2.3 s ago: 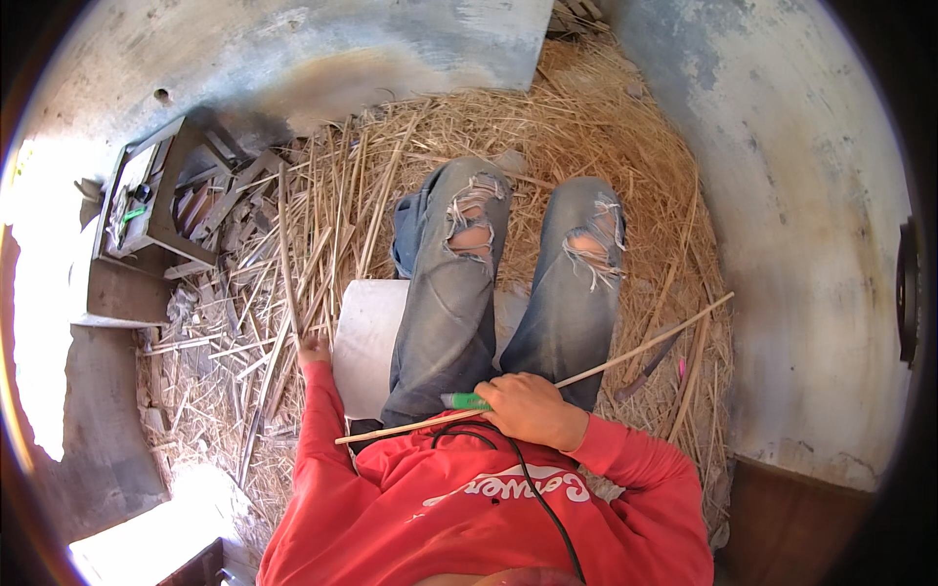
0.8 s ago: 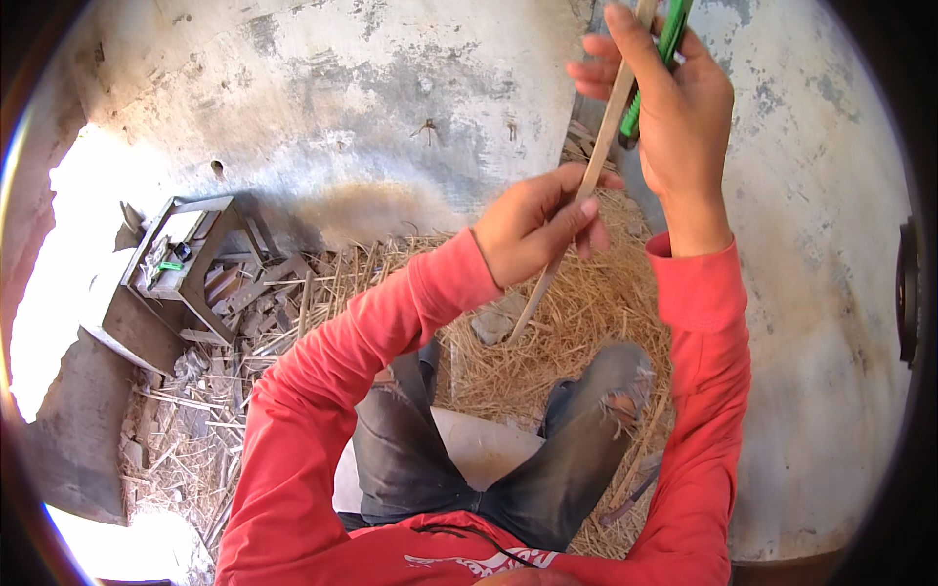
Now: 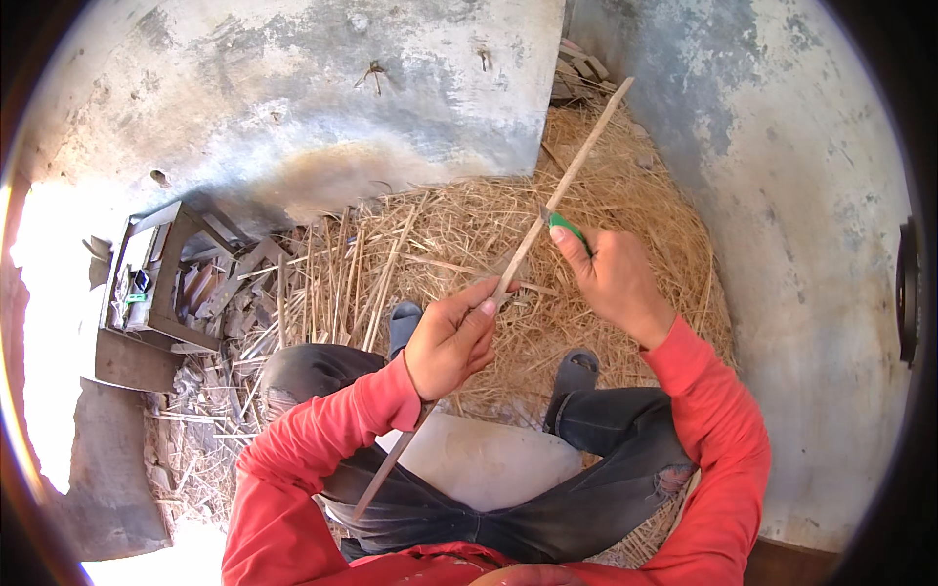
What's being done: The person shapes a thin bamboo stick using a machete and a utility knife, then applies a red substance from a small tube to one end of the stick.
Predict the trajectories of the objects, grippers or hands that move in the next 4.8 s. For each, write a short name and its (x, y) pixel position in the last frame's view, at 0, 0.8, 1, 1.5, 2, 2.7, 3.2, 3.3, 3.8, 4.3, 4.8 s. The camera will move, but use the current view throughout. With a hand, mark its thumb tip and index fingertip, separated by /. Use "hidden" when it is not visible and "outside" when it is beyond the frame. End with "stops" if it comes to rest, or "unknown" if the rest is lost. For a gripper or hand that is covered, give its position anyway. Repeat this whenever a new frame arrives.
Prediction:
thin bamboo stick: (501, 287) (487, 303) (495, 303) (484, 311) (494, 366) (478, 330) (456, 319) (453, 317) (491, 307) (460, 306) (457, 308)
green utility knife: (569, 231) (562, 237) (549, 256) (586, 245) (618, 223) (660, 194) (708, 191) (691, 199) (605, 214) (545, 251) (505, 292)
left hand: (492, 299)/(517, 283) (475, 322)/(506, 304) (473, 329)/(503, 308) (465, 345)/(493, 326) (452, 381)/(482, 367) (449, 357)/(478, 340) (421, 349)/(455, 336) (422, 347)/(457, 334) (456, 340)/(490, 325) (441, 327)/(468, 297) (442, 327)/(469, 299)
right hand: (539, 256)/(566, 284) (549, 266)/(575, 283) (571, 254)/(588, 278) (608, 229)/(616, 241) (696, 203)/(686, 218) (636, 202)/(650, 224) (703, 190)/(695, 228) (684, 198)/(661, 227) (565, 222)/(567, 246) (521, 265)/(540, 272) (512, 279)/(543, 284)

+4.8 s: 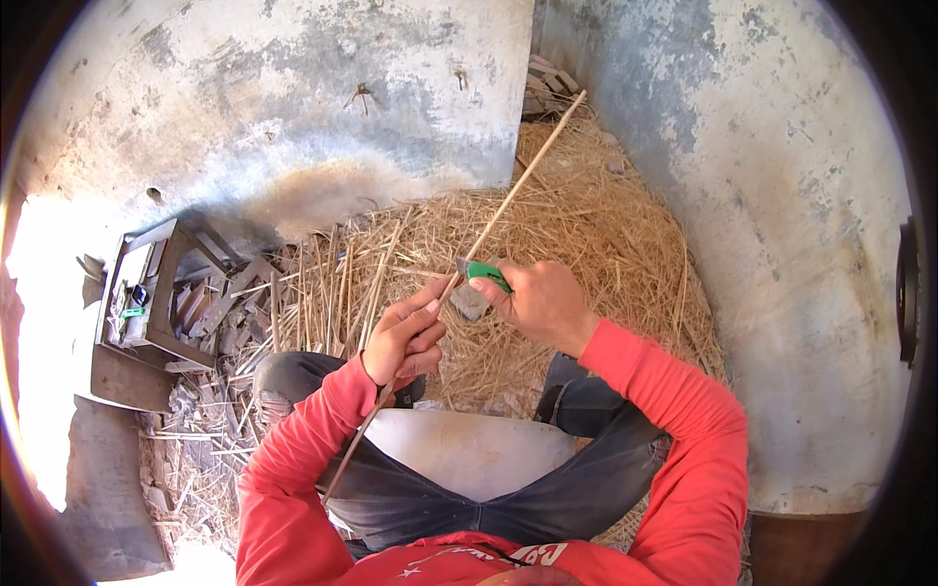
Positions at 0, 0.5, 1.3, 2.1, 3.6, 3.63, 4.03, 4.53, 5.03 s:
thin bamboo stick: (448, 290) (461, 310) (475, 306) (464, 281) (466, 316) (465, 320) (466, 303) (370, 170) (393, 306)
green utility knife: (490, 275) (615, 175) (676, 205) (497, 281) (611, 194) (613, 193) (572, 236) (485, 322) (562, 240)
left hand: (436, 306)/(458, 283) (432, 335)/(455, 314) (444, 333)/(472, 314) (456, 303)/(465, 273) (448, 344)/(462, 317) (450, 353)/(466, 325) (453, 323)/(468, 295) (420, 217)/(425, 209) (473, 272)/(486, 244)
right hand: (495, 260)/(523, 268) (586, 189)/(601, 214) (670, 181)/(648, 204) (487, 281)/(519, 288) (580, 219)/(591, 230) (611, 199)/(618, 220) (656, 192)/(648, 225) (460, 339)/(467, 361) (557, 201)/(544, 222)

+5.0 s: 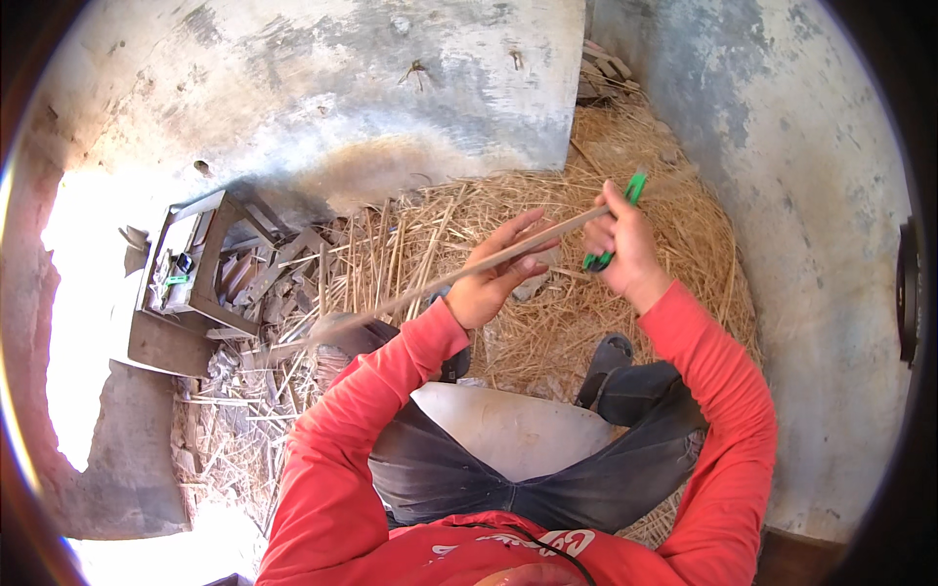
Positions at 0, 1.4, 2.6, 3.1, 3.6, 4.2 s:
thin bamboo stick: (447, 278) (529, 253) (528, 275) (528, 293) (534, 248) (531, 256)
green utility knife: (617, 223) (596, 190) (606, 214) (690, 166) (721, 206) (587, 220)
left hand: (531, 248)/(543, 222) (496, 293)/(519, 282) (481, 321)/(502, 308) (480, 341)/(503, 326) (493, 306)/(508, 285) (501, 304)/(513, 280)
right hand: (613, 183)/(600, 203) (584, 213)/(600, 238) (622, 208)/(633, 213) (693, 178)/(699, 198) (701, 190)/(720, 225) (565, 236)/(581, 250)

